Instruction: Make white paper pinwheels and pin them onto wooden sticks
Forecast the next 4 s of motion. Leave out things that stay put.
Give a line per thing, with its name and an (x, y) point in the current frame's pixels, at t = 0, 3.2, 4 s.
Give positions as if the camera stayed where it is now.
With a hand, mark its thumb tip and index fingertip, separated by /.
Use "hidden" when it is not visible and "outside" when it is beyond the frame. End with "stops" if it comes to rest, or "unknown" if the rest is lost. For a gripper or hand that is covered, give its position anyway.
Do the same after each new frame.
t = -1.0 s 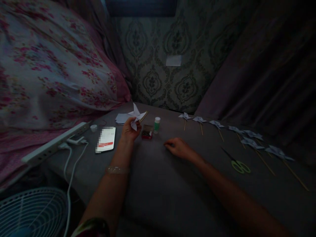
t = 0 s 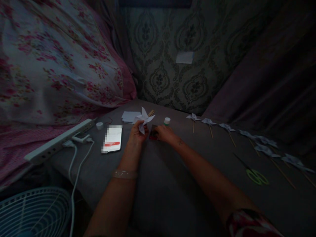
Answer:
white paper pinwheel: (145, 120) (147, 119) (187, 137)
left hand: (145, 122)/(143, 121) (148, 121)/(145, 120) (186, 140)/(184, 141)
right hand: (156, 134)/(154, 133) (165, 149)/(163, 150) (200, 156)/(198, 155)

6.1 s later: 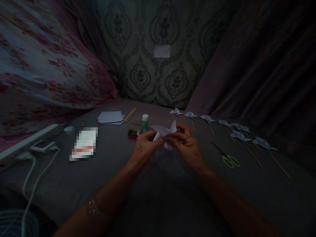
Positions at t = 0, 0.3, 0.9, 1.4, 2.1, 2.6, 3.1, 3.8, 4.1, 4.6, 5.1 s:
white paper pinwheel: (165, 135) (166, 135) (166, 136) (165, 137) (168, 140) (168, 140) (169, 140) (168, 141) stops
left hand: (167, 138)/(167, 137) (165, 140)/(166, 139) (165, 141)/(165, 140) (166, 141)/(165, 137) (171, 143)/(167, 138) (170, 142)/(167, 138) (170, 141)/(167, 138) (169, 142)/(167, 140) (169, 142)/(166, 140) (167, 144)/(165, 142) (167, 145)/(164, 143)

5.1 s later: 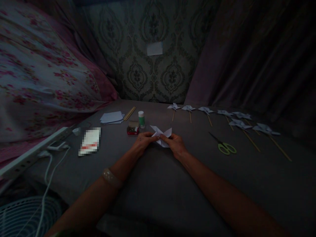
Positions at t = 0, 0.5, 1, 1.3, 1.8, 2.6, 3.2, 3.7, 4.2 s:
left hand: (161, 137)/(158, 136) (161, 138)/(159, 137) (161, 138)/(158, 137) (160, 135)/(159, 134) (158, 134)/(157, 133) (158, 136)/(158, 138) (121, 111)/(122, 113) (128, 116)/(129, 116) (129, 115)/(129, 116)

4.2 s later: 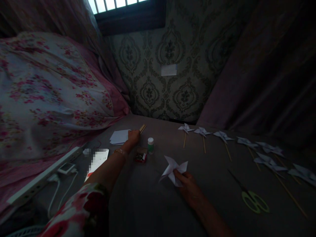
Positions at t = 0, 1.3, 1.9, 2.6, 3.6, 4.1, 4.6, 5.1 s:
white paper pinwheel: (173, 170) (238, 168) (240, 154) (230, 154) (226, 155) stops
wooden stick: (141, 130) (188, 153) (195, 153) (199, 157) (205, 169) (208, 168) stops
left hand: (139, 135)/(139, 135) (191, 167)/(187, 167) (191, 170)/(190, 171) (194, 173)/(196, 177) (198, 180)/(203, 188) (199, 180)/(204, 189) (201, 181)/(205, 189) (203, 182)/(206, 190)
right hand: (173, 169)/(172, 171) (229, 153)/(223, 161) (238, 140)/(231, 150) (230, 145)/(222, 149) (225, 146)/(222, 150) stops

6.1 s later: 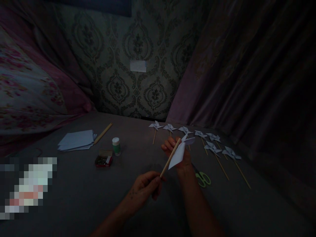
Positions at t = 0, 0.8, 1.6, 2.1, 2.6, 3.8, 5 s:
white paper pinwheel: (180, 149) (181, 148) (180, 148) (180, 149) (172, 139) (158, 146) (151, 150)
wooden stick: (168, 162) (168, 163) (168, 162) (169, 161) (162, 161) (153, 170) (149, 176)
left hand: (162, 176)/(166, 182) (160, 177)/(165, 185) (161, 177)/(166, 184) (161, 176)/(166, 182) (158, 173)/(163, 177) (153, 173)/(155, 176) (151, 151)/(150, 152)
right hand: (180, 142)/(177, 145) (179, 139)/(177, 144) (180, 142)/(178, 144) (181, 143)/(178, 144) (174, 139)/(171, 137) (158, 146)/(159, 146) (149, 150)/(150, 149)

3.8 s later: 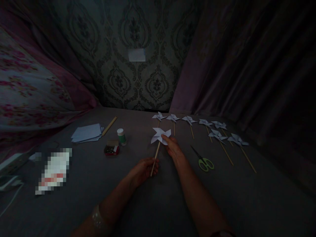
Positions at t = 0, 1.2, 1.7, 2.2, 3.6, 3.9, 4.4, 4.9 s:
white paper pinwheel: (161, 136) (154, 139) (154, 141) (154, 140) (155, 138) (159, 134) (158, 133) (155, 132)
wooden stick: (156, 157) (153, 162) (155, 165) (151, 164) (150, 161) (152, 156) stops
left hand: (157, 159)/(158, 162) (154, 140)/(153, 141) (153, 140)/(153, 143) (153, 140)/(153, 143) (153, 137)/(153, 142) (155, 149)/(154, 149) (157, 163)/(157, 161) (155, 162)/(156, 160)
right hand: (160, 135)/(162, 135) (152, 139)/(153, 138) (153, 139)/(153, 139) (152, 138)/(153, 139) (153, 137)/(154, 137) (158, 133)/(159, 133) (157, 131)/(159, 130) (167, 121)/(160, 126)

